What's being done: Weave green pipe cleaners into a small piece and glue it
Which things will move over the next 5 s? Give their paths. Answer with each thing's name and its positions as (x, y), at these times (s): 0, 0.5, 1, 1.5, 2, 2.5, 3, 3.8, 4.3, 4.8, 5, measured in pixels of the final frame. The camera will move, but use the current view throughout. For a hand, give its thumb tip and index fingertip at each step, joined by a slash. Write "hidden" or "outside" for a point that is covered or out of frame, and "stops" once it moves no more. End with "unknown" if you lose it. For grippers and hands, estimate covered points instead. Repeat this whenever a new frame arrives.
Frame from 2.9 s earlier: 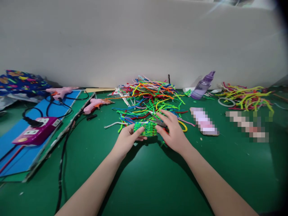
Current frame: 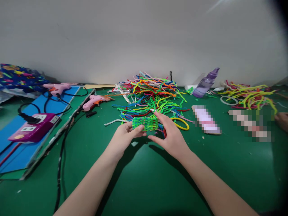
green woven pipe cleaner piece: (145, 124) (148, 128) (146, 126) (147, 127) (148, 132) (149, 129) (150, 130) (152, 132) (149, 132) stops
left hand: (146, 127)/(147, 125) (152, 134)/(153, 127) (149, 129)/(148, 128) (150, 130)/(148, 131) (152, 134)/(148, 138) (149, 128)/(145, 128) (149, 130)/(146, 129) (148, 131)/(145, 128) (147, 129)/(148, 127) stops
right hand: (151, 135)/(154, 114) (148, 140)/(152, 119) (154, 129)/(153, 125) (152, 132)/(153, 125) (152, 132)/(151, 131) (153, 129)/(154, 126) (152, 130)/(153, 125) (150, 133)/(149, 129) (154, 130)/(153, 121) (149, 137)/(150, 123) (150, 136)/(150, 125)

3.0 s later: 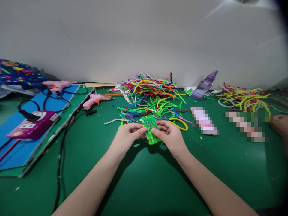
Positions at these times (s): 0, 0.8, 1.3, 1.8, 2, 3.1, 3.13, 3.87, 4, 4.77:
left hand: (150, 129)/(147, 128) (149, 130)/(145, 127) (148, 128)/(148, 126) (146, 127)/(147, 126) (146, 127)/(148, 126) (149, 130)/(145, 116) (149, 133)/(146, 117) (142, 136)/(146, 124) (145, 133)/(148, 124) (149, 127)/(148, 126)
right hand: (152, 130)/(153, 124) (151, 132)/(149, 128) (154, 130)/(153, 121) (150, 136)/(150, 123) (150, 135)/(150, 124) (154, 134)/(153, 124) (154, 134)/(153, 124) (153, 137)/(151, 127) (155, 133)/(153, 127) (151, 133)/(150, 132)

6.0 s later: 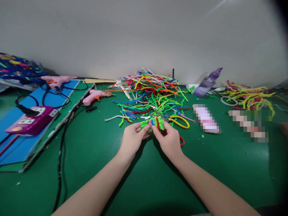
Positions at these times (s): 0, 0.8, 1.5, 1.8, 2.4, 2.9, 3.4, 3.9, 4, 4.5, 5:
green woven pipe cleaner piece: (152, 124) (150, 123) (149, 122) (136, 114) (144, 98) (140, 88) (155, 111) (147, 114) (147, 114) (150, 119) (151, 118)
scissors with red and yellow handles: (172, 125) (172, 125) (172, 125) (170, 125) (171, 124) (176, 113) (173, 108) stops
left hand: (153, 125)/(151, 127) (150, 123)/(153, 127) (153, 126)/(151, 121) (139, 115)/(138, 112) (147, 97)/(147, 100) (141, 87)/(142, 89) (155, 113)/(156, 107) (146, 118)/(147, 107) (147, 119)/(148, 107) (148, 122)/(151, 115) (150, 121)/(151, 116)
right hand: (154, 127)/(153, 121) (148, 134)/(149, 116) (151, 136)/(154, 113) (167, 123)/(167, 119) (175, 131)/(173, 129) (178, 118)/(177, 117) (174, 105)/(172, 104) (155, 114)/(153, 110) (150, 119)/(152, 109) (145, 126)/(148, 109) (147, 123)/(147, 112)

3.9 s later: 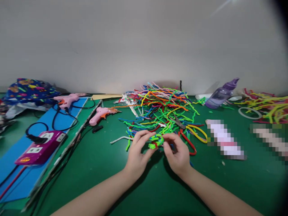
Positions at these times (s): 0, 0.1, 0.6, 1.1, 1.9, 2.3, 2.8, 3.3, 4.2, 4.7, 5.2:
green woven pipe cleaner piece: (156, 142) (157, 141) (160, 147) (160, 145) (160, 143) (161, 142) (160, 140) (157, 140) (155, 145) (155, 146) (158, 141)
left hand: (156, 146)/(156, 134) (157, 146)/(157, 133) (158, 150)/(161, 142) (159, 148)/(161, 143) (160, 148)/(159, 141) (160, 146)/(159, 143) (158, 144)/(157, 140) (158, 143)/(156, 139) (158, 148)/(151, 148) (158, 148)/(152, 149) (159, 146)/(154, 143)
right hand: (166, 142)/(163, 137) (160, 147)/(161, 136) (154, 154)/(157, 133) (156, 151)/(155, 137) (160, 145)/(156, 136) (160, 146)/(158, 136) (159, 147)/(160, 132) (160, 146)/(158, 134) (159, 148)/(156, 136) (158, 148)/(156, 139) (155, 150)/(162, 128)

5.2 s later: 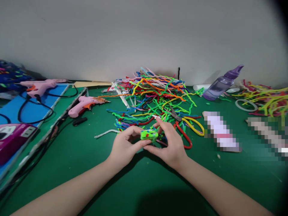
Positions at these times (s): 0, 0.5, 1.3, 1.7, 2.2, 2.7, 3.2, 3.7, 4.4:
left hand: (150, 140)/(145, 137) (149, 139)/(141, 135) (146, 133)/(146, 134) (145, 134)/(146, 131) (148, 143)/(148, 137) (146, 137)/(146, 127) (144, 136)/(147, 127) (144, 135)/(140, 130) (146, 138)/(143, 135)
right hand: (146, 145)/(155, 119) (152, 140)/(150, 136) (151, 136)/(153, 131) (152, 137)/(152, 126) (150, 142)/(151, 129) (152, 139)/(149, 131) (153, 141)/(151, 133) (154, 138)/(151, 135) (150, 143)/(147, 133)

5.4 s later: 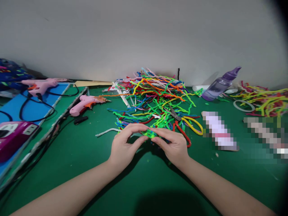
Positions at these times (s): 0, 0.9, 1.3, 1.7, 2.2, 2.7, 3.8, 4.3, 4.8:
green woven pipe cleaner piece: (150, 134) (148, 134) (150, 135) (152, 136) (153, 139) (153, 139) (152, 137) stops
left hand: (146, 137)/(147, 131) (148, 136)/(149, 128) (149, 134)/(153, 125) (148, 135)/(153, 132) (150, 139)/(154, 132) (149, 137)/(152, 132) (149, 140)/(153, 130) (146, 134)/(148, 128) (148, 134)/(145, 130)
right hand: (152, 139)/(148, 130) (156, 136)/(152, 131) (155, 137)/(155, 135) (158, 135)/(154, 131) (155, 138)/(153, 134) (157, 137)/(151, 133) (155, 141)/(152, 132) (152, 142)/(151, 128) (152, 143)/(152, 132)

